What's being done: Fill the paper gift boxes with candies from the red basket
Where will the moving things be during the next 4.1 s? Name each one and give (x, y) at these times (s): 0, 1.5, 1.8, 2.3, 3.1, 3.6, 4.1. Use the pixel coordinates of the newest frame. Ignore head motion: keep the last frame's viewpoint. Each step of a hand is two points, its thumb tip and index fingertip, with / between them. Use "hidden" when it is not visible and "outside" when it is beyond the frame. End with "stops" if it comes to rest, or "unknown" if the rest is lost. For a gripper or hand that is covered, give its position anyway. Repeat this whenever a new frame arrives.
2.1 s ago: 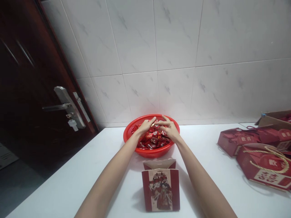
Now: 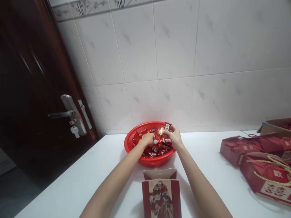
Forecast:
open red illustrated gift box: (161, 196) (161, 196) (161, 196) (164, 199) (166, 203) (167, 204) (171, 205)
handful of red wrapped candies: (166, 132) (164, 138) (167, 138) (163, 161) (167, 183) (163, 190) (165, 215)
right hand: (162, 131)/(165, 127) (158, 133)/(159, 132) (163, 137)/(163, 133) (166, 165)/(161, 150) (167, 184)/(158, 186) (158, 185)/(149, 177) (182, 214)/(166, 158)

